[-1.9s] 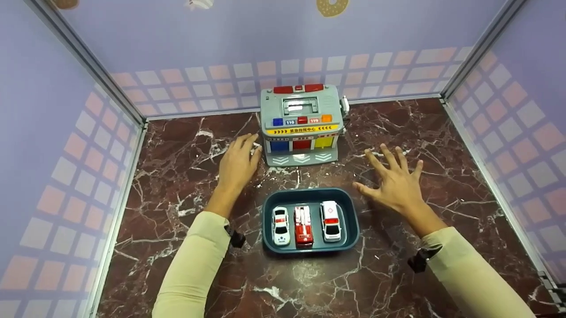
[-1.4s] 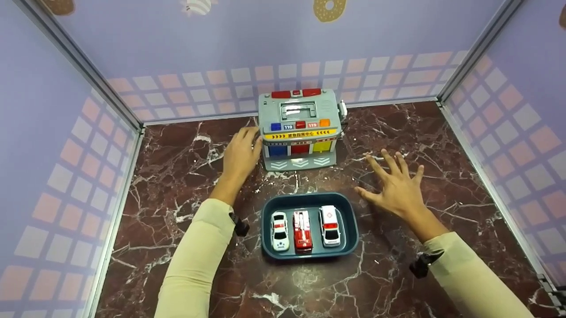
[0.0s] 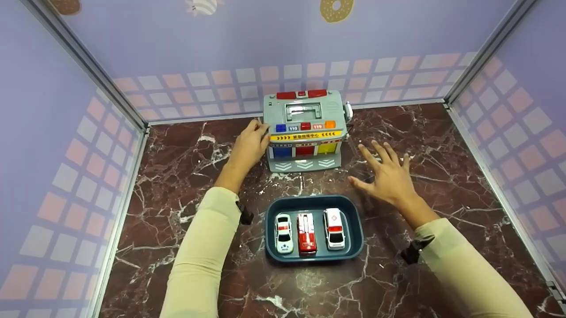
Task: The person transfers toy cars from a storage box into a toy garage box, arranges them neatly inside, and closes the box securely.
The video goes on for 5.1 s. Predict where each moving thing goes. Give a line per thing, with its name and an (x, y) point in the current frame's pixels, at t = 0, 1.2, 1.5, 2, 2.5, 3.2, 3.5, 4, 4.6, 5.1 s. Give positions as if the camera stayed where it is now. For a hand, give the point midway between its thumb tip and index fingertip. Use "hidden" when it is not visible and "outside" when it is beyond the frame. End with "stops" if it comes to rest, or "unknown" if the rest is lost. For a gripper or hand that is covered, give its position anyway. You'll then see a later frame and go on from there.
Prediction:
right hand: (352, 158) (335, 138) (331, 136) (330, 135) (334, 133) (338, 134) (338, 134) (335, 134) (340, 137) (339, 138)

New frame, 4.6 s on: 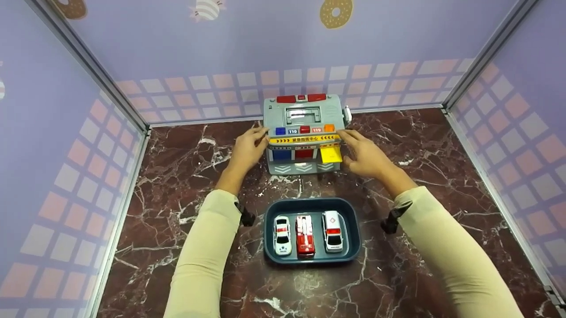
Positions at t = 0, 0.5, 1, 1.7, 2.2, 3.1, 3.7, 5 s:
right hand: (338, 140) (338, 141) (338, 142) (337, 143) (338, 146) (331, 188) (328, 219) (323, 234)

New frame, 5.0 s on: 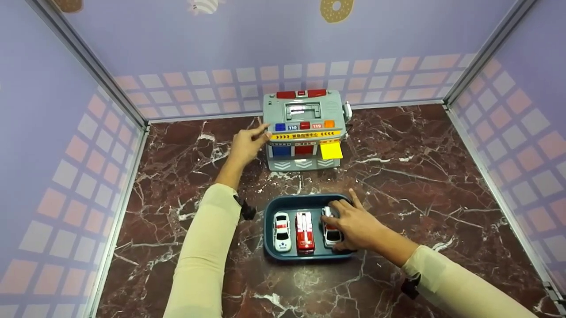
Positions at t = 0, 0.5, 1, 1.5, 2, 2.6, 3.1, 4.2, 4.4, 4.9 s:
white toy ambulance: (332, 226) (332, 224) (334, 218) (339, 205) (348, 190) (352, 178) (344, 177) (328, 170) stops
right hand: (323, 230) (323, 228) (325, 221) (330, 207) (340, 192) (344, 180) (336, 179) (321, 172) stops

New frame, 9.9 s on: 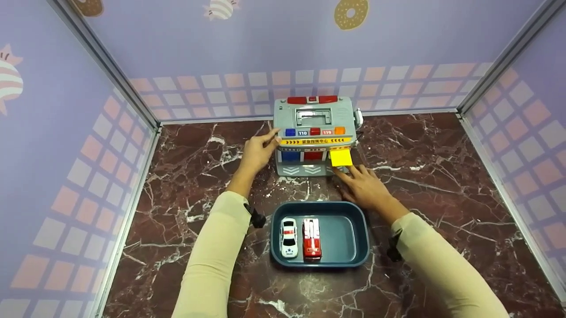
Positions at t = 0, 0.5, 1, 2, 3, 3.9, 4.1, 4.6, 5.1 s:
right hand: (333, 175) (341, 178) (351, 170) (338, 153) (334, 149) (333, 146) stops

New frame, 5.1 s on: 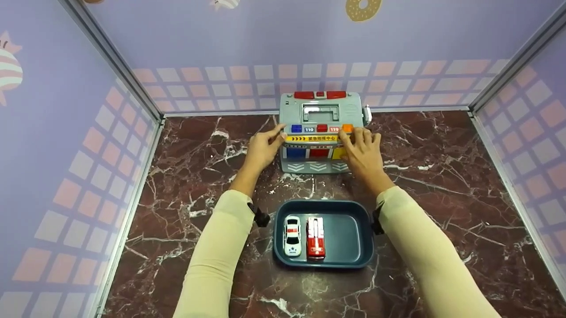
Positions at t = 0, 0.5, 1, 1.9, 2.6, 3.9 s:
right hand: (337, 139) (337, 137) (337, 137) (337, 139) (327, 140) (314, 142)

